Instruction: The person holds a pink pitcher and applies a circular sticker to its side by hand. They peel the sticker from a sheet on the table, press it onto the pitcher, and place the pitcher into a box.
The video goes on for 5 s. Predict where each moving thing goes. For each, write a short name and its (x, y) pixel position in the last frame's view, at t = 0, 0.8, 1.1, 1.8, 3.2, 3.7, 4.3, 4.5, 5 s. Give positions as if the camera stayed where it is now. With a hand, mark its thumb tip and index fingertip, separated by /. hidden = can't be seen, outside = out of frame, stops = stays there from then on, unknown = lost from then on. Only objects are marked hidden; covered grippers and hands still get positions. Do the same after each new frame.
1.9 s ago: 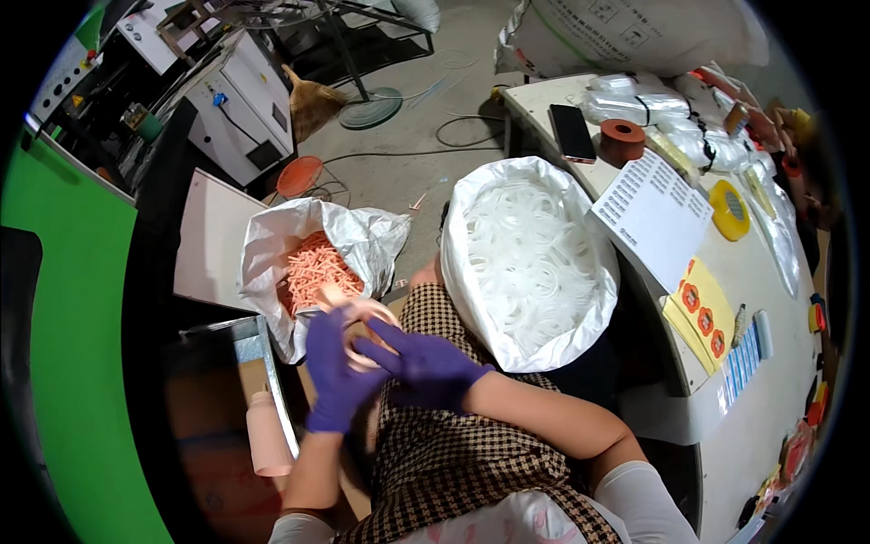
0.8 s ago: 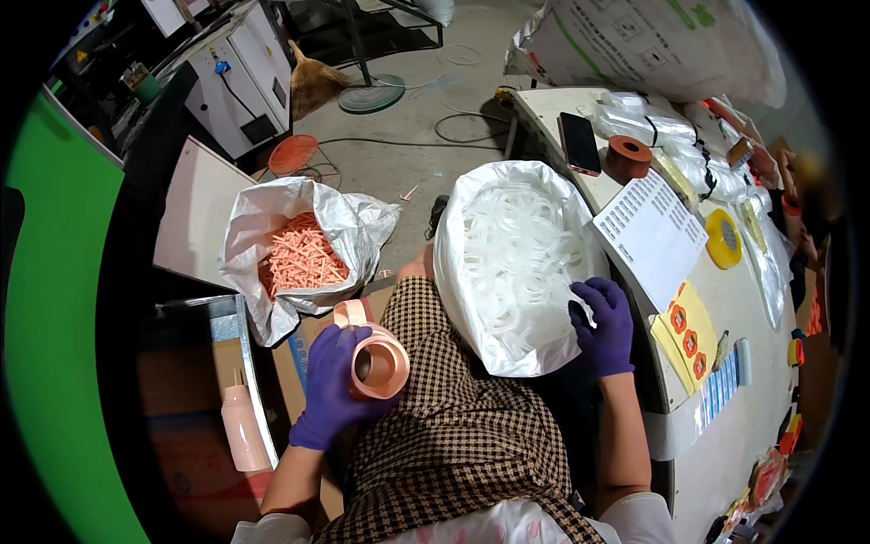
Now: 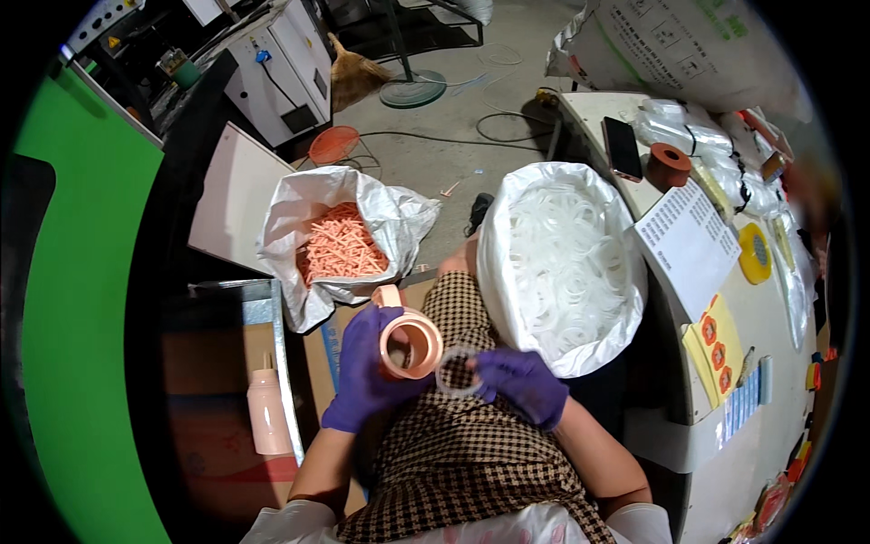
pink pitcher: (405, 340) (393, 342) (399, 340) (399, 341) (542, 339) (564, 346) (529, 339) (575, 373) (536, 368)
small blue sticker: hidden hidden hidden hidden hidden (598, 298) (595, 382) (626, 408) (553, 445)
left hand: (431, 360)/(413, 321) (452, 383)/(443, 329) (464, 384)/(450, 326) (462, 376)/(456, 325) (495, 373)/(526, 405) (496, 428)/(543, 417) (457, 240)/(475, 207) (541, 294)/(548, 287) (541, 237)/(547, 280)
right hand: (482, 379)/(469, 359) (440, 373)/(431, 362) (441, 370)/(437, 353) (445, 371)/(438, 362) (720, 419)/(725, 420) (603, 298)/(606, 293) (594, 390)/(597, 355) (692, 349)/(700, 335) (706, 319)/(712, 319)

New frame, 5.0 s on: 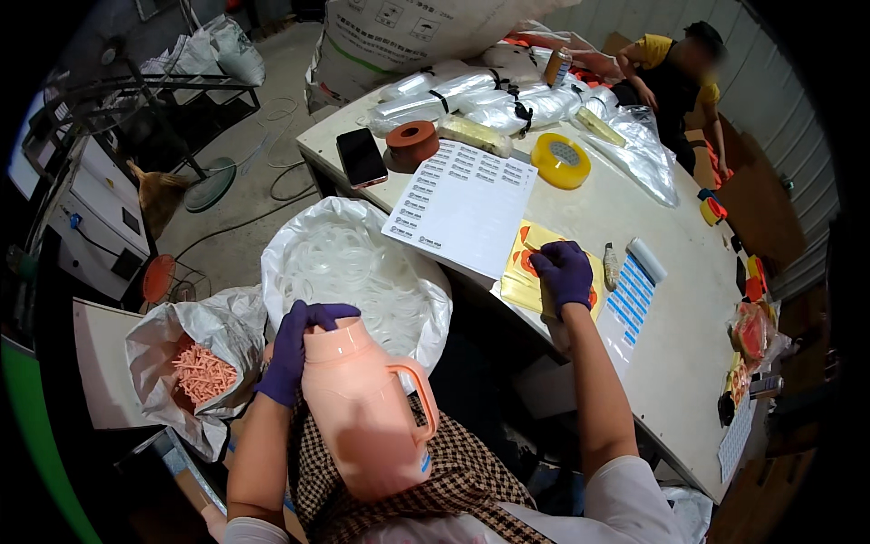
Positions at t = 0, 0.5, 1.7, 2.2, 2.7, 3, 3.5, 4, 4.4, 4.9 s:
pink pitcher: (364, 408) (373, 406) (383, 403) (379, 400) (381, 394) (404, 388) (406, 392) (402, 389) (398, 396) (412, 398)
orange flower sticker: (587, 295) (555, 271) (395, 409) (417, 399) (424, 400) hidden hidden hidden hidden hidden
small utility knife: (610, 267) (610, 267) (610, 267) (610, 267) (524, 248) (462, 260) (452, 255) (520, 200) (433, 394) (414, 392)
clear brand label: hidden hidden hidden hidden hidden hidden hidden (508, 152) (407, 395) (404, 382)
left hand: (303, 297)/(328, 331) (338, 327)/(347, 320) (358, 325)/(364, 319) (357, 313)/(348, 316) (376, 314)/(372, 266) (432, 277)/(425, 238) (431, 289)/(425, 244) (405, 275)/(414, 260) (394, 306)/(397, 300) (424, 298)/(417, 304)
right hand: (536, 257)/(544, 252) (581, 249)/(564, 261) (417, 441)/(402, 401) (631, 267)/(638, 254) (525, 263)/(520, 235) (469, 268)/(465, 255) (465, 263)/(454, 251) (525, 180)/(514, 179) (457, 398)/(435, 391) (449, 389)/(418, 387)

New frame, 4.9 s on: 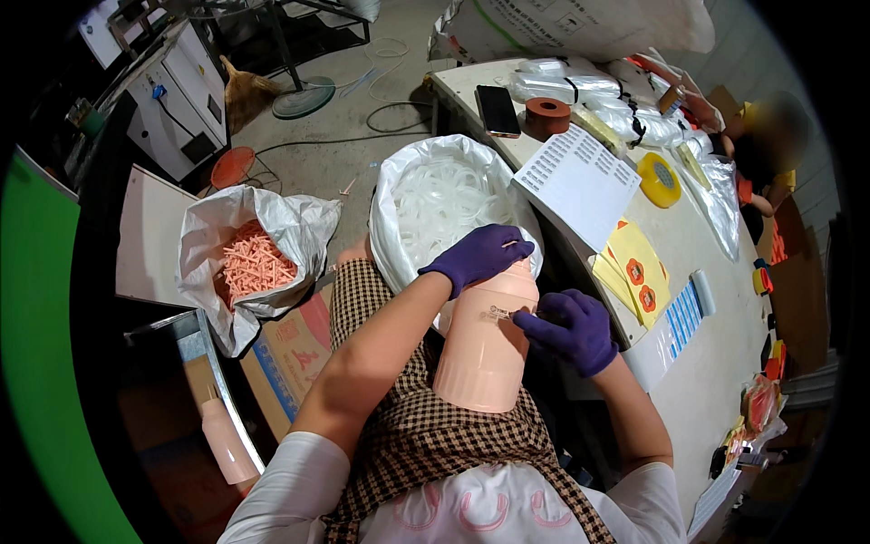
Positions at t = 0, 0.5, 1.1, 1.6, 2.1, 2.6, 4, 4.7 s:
pink pitcher: (487, 337) (485, 338) (483, 332) (530, 318) hidden hidden hidden hidden
pink pitcher: (228, 442) (228, 442) (228, 442) (228, 442) (228, 442) (229, 455) (389, 331) (187, 237)
small utility knife: (523, 318) (521, 315) (540, 316) (672, 278) stops
left hand: (531, 247)/(518, 252) (531, 249)/(520, 251) (479, 320)/(501, 240) (517, 202)/(513, 204) (277, 326)/(284, 324) (229, 484)/(239, 477) (461, 360)/(429, 297) (190, 265)/(102, 263)
right hand: (534, 333)/(518, 319) (536, 328)/(517, 314) (567, 324)/(535, 309) (529, 389)/(550, 336) (668, 265)/(675, 249) (582, 269)/(574, 245) (441, 379)/(437, 359) (480, 245)/(480, 232)

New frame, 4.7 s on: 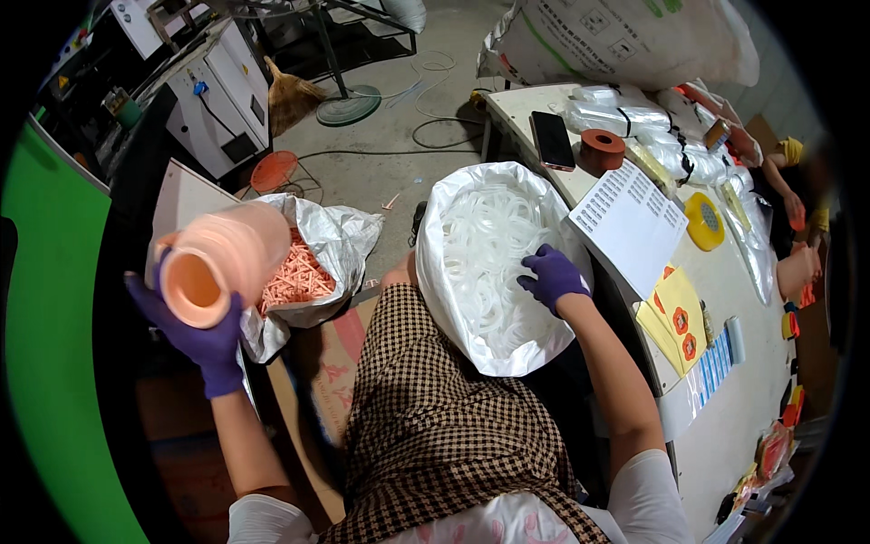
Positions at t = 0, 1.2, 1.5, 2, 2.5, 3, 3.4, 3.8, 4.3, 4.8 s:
pink pitcher: (228, 258) (396, 347) (473, 327) (435, 323) (414, 350) (556, 340) (525, 339) (520, 339) (541, 337) (593, 346)
small blue sticker: hidden hidden hidden hidden hidden hidden hidden (569, 300) (531, 282) hidden
left hand: (229, 283)/(133, 271) (427, 384)/(409, 334) (428, 366)/(414, 306) (451, 378)/(463, 318) (459, 400)/(470, 332) (463, 421)/(487, 419) (455, 420)/(476, 414) (468, 418)/(497, 422) (467, 414)/(490, 418) (410, 228)/(404, 190)
right hand: (526, 280)/(527, 266) (391, 383)/(382, 378) (391, 355)/(390, 349) (438, 370)/(444, 379) (462, 414)/(440, 396) (694, 407)/(710, 398) (694, 403)/(701, 403) (579, 308)/(580, 301) (538, 278)/(552, 238) (683, 311)/(694, 303)

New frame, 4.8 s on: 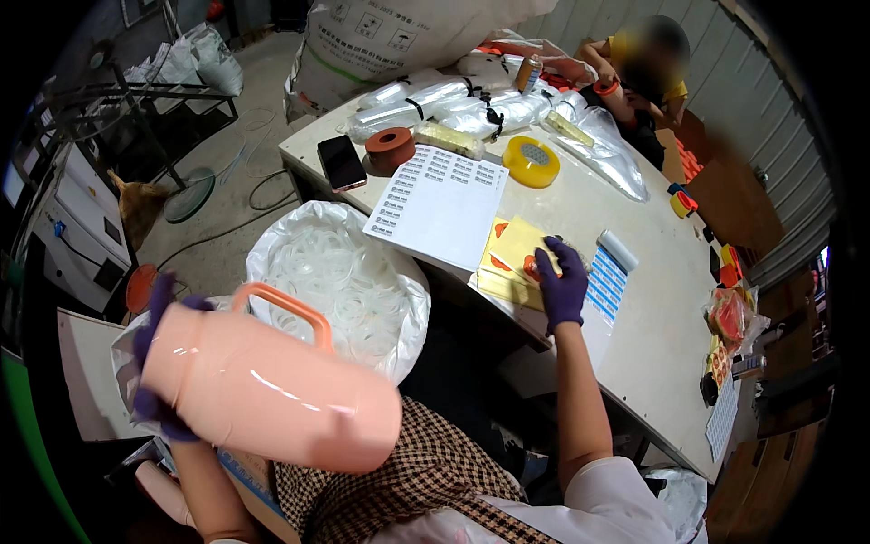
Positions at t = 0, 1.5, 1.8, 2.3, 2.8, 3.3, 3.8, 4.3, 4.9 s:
pink pitcher: (272, 388) (360, 399) (358, 399) (351, 402) (349, 402) (354, 404) (370, 396) (406, 385) (399, 388)
orange flower sticker: hidden hidden (552, 266) (368, 413) (363, 408) hidden hidden hidden hidden
small utility knife: (574, 251) (574, 251) (574, 251) (574, 251) (574, 251) (574, 251) (574, 218) (483, 196) (470, 190)
left hand: (199, 322)/(197, 286) (317, 334)/(323, 321) (316, 333)/(323, 321) (296, 335)/(314, 323) (293, 339)/(314, 326) (317, 323)/(308, 324) (358, 325)/(358, 284) (436, 297)/(436, 245) (433, 304)/(430, 246)
right hand: (533, 256)/(544, 241) (534, 260)/(539, 255) (568, 250)/(555, 257) (379, 398)/(364, 346) (370, 393)/(370, 331) (508, 373)/(505, 346) (570, 230)/(565, 208) (481, 202)/(482, 187) (463, 194)/(464, 188)

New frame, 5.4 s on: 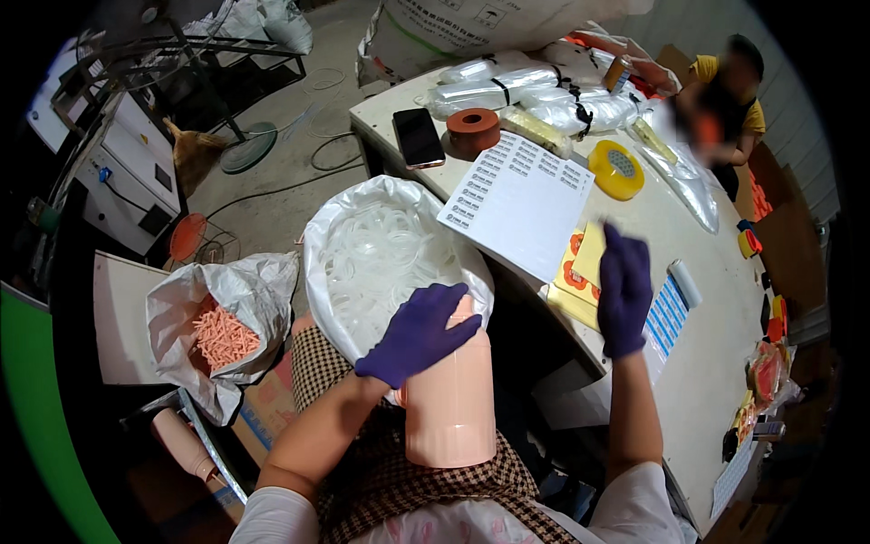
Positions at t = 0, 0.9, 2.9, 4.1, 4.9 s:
pink pitcher: (449, 388) (407, 393) hidden hidden hidden
pink pitcher: (183, 443) (183, 443) (186, 437) (247, 423) (228, 409)
small utility knife: (608, 238) (438, 391) hidden hidden hidden
left hand: (466, 326)/(460, 288) (380, 321)/(391, 294) (207, 461)/(217, 460) (330, 425)/(299, 394) (269, 406)/(221, 375)
right hand: (604, 256)/(605, 224) (442, 408)/(421, 389) (622, 256)/(605, 233) (327, 443)/(318, 423) (429, 275)/(440, 270)

